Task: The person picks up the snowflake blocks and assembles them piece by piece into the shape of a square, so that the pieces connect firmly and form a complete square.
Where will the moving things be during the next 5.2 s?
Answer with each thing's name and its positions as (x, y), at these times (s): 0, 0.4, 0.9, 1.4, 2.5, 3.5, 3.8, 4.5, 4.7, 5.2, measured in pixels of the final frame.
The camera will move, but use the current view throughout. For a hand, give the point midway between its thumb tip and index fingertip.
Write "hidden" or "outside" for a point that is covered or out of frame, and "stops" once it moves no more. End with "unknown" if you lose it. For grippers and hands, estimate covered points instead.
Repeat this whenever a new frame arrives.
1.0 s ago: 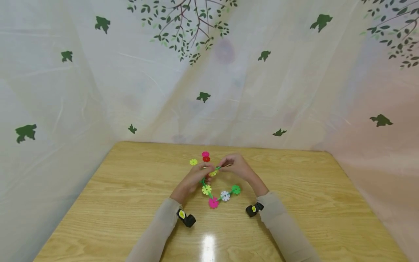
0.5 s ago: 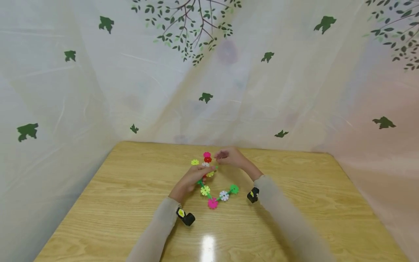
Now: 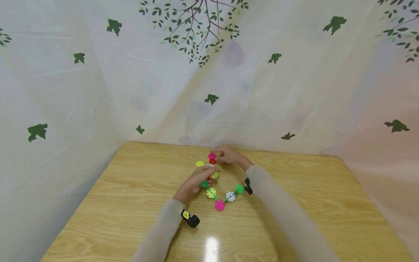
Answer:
pink snowflake block: (212, 156) (215, 160) (223, 162) (227, 160) (223, 160) (223, 162) (219, 163) stops
right hand: (214, 156) (216, 161) (223, 162) (226, 157) (223, 157) (223, 159) (220, 161) (222, 160) (220, 162) (220, 165)

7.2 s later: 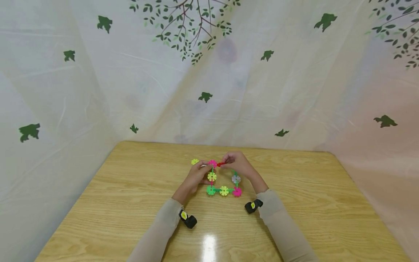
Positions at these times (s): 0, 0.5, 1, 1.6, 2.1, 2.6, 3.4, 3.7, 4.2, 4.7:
multicolored snowflake block assembly: (224, 191) (226, 193) (226, 193) (228, 192) (227, 195) (228, 194) (219, 199) (219, 199) (219, 199) (220, 194)
pink snowflake block: (213, 164) (214, 165) (215, 166) (214, 166) (216, 167) (215, 168) (204, 172) (204, 173) (204, 172) (205, 168)
red snowflake block: (220, 164) (220, 165) (221, 165) (220, 166) (221, 166) (220, 168) (210, 173) (210, 173) (210, 173) (211, 169)
white snowflake block: (204, 165) (204, 165) (204, 165) (204, 165) (204, 165) (204, 165) (204, 165) (204, 165) (210, 167) (219, 164)
left hand: (213, 165) (214, 168) (213, 168) (214, 169) (214, 169) (215, 170) (208, 176) (207, 176) (208, 176) (209, 172)
right hand: (222, 165) (222, 166) (222, 167) (222, 168) (222, 168) (221, 169) (211, 165) (205, 165) (211, 167) (220, 162)

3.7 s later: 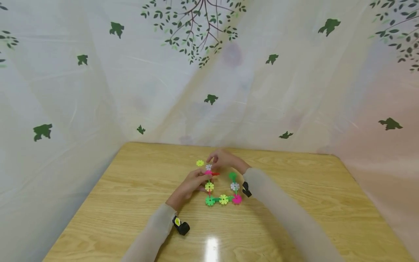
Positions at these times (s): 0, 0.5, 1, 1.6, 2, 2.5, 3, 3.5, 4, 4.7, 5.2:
white snowflake block: (209, 167) (215, 167) (224, 165) (223, 168) (222, 168) (222, 169) (223, 170) (222, 169) (222, 170) (221, 170) (217, 173)
right hand: (210, 166) (216, 168) (225, 163) (224, 166) (223, 166) (223, 167) (223, 167) (223, 167) (223, 168) (222, 168) (217, 163)

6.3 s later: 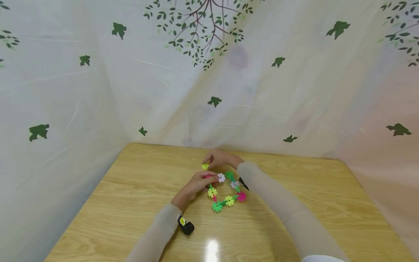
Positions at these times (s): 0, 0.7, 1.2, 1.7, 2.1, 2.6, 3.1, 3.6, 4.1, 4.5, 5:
pink snowflake block: (208, 177) (209, 176) (209, 173) (211, 170) stops
yellow snowflake block: (205, 166) (225, 165) (230, 165) (231, 168) stops
right hand: (206, 167) (225, 167) (231, 166) (233, 168) (234, 169) stops

